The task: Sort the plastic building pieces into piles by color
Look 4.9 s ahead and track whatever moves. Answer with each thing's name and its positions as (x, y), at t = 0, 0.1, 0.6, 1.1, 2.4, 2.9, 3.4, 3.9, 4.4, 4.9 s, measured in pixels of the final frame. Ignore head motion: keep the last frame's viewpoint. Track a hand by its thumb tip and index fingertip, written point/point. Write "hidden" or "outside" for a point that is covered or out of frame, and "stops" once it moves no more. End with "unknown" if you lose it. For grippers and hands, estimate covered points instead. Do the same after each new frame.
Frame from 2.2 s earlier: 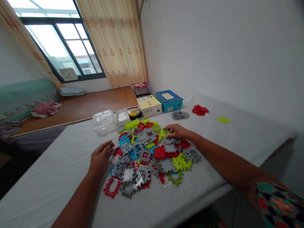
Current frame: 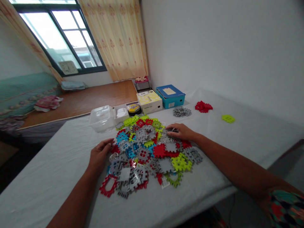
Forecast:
gray lattice piece: (172, 131) (170, 133) (170, 132) (171, 132) (193, 113) (187, 112) (186, 112) (186, 112) hidden hidden
gray solid square piece: hidden hidden hidden hidden hidden hidden (155, 129) (164, 117) hidden hidden
left hand: (113, 144)/(113, 140) (113, 144)/(113, 140) (119, 144)/(120, 140) (125, 148)/(127, 144) (126, 151)/(127, 146) (127, 151)/(128, 146) (127, 150)/(128, 146) (127, 150)/(128, 146) (123, 144)/(124, 141) (133, 151)/(134, 145)
right hand: (168, 134)/(166, 131) (169, 130)/(167, 131) (171, 127)/(171, 130) (171, 127)/(168, 127) (194, 111)/(196, 111) (190, 106)/(190, 108) (154, 135)/(149, 124) (169, 116)/(166, 114) unknown

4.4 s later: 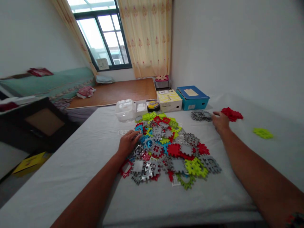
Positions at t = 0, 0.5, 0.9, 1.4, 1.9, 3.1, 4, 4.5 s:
gray window piece: hidden (155, 148) (159, 143) (203, 108) (197, 114) hidden hidden hidden
left hand: (140, 135)/(141, 133) (149, 142)/(150, 137) (153, 147)/(155, 143) (142, 138)/(146, 133) (141, 139)/(144, 134) (146, 140)/(145, 139) (149, 143)/(152, 138) (154, 144)/(156, 137)

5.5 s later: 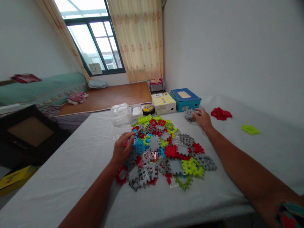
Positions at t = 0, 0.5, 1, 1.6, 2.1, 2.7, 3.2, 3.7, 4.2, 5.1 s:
gray toothed square piece: hidden hidden hidden hidden hidden hidden hidden (178, 131) (180, 129) (204, 113)
lime green window piece: (192, 167) (192, 167) (192, 167) (192, 167) (192, 167) (192, 162) (174, 151) (158, 141) stops
left hand: (134, 138)/(137, 135) (112, 132)/(115, 132) (123, 127)/(126, 130) (139, 121)/(142, 123) (139, 202)/(142, 165) (202, 191)/(210, 177) (170, 143)/(173, 139) (150, 132)/(151, 128) (148, 131)/(151, 129) (138, 130)/(140, 128)

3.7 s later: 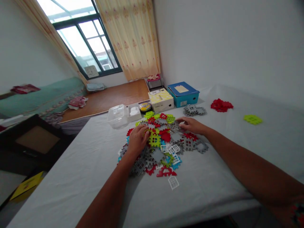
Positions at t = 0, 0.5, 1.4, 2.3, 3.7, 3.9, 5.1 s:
gray toothed square piece: (176, 128) (177, 126) (204, 107) (198, 108) hidden hidden hidden
gray lattice square piece: hidden hidden (176, 130) (176, 130) (189, 111) stops
lime green frame piece: hidden hidden (172, 120) (172, 120) (172, 120) (172, 120) (220, 107)
left hand: (148, 132)/(149, 128) (146, 131)/(148, 129) (136, 130)/(138, 128) (145, 133)/(147, 130) stops
right hand: (180, 125)/(176, 122) (176, 127)/(174, 124) (207, 105)/(208, 103) (178, 136)/(174, 129) (190, 112)/(187, 109) (177, 128)/(173, 123) (223, 108)/(223, 108)

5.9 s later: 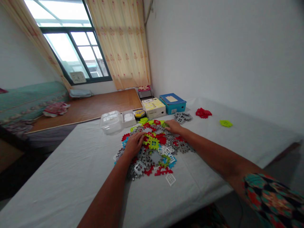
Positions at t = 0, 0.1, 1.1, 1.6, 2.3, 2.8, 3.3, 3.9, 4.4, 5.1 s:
lime green toothed piece: (163, 124) (164, 124) (204, 122) (227, 121) (227, 121) hidden hidden hidden hidden hidden
small lime green piece: hidden hidden hidden (164, 125) (165, 125) (204, 120) (213, 120) (227, 121) stops
gray open frame piece: (192, 146) (192, 146) (192, 146) (192, 146) (192, 146) (192, 146) (192, 146) (191, 133) (187, 115) (186, 115)

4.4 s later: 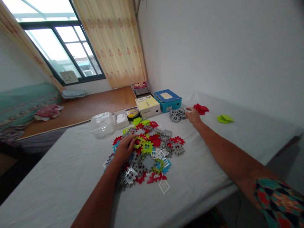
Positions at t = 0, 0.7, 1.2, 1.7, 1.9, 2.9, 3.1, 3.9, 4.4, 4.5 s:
gray grid piece: (167, 134) (168, 132) (177, 115) stops
lime green window piece: (147, 147) (147, 147) (147, 147) (147, 147) (146, 147) (160, 130) (163, 130) (165, 130) stops
right hand: (184, 111)/(184, 109) (169, 132)/(168, 131) (182, 111)/(181, 114) (162, 131)/(158, 127) (156, 148)/(146, 147) (164, 128)/(161, 128) (167, 127)/(163, 125) (167, 134)/(164, 127) (169, 132)/(167, 128) (169, 133)/(167, 128)

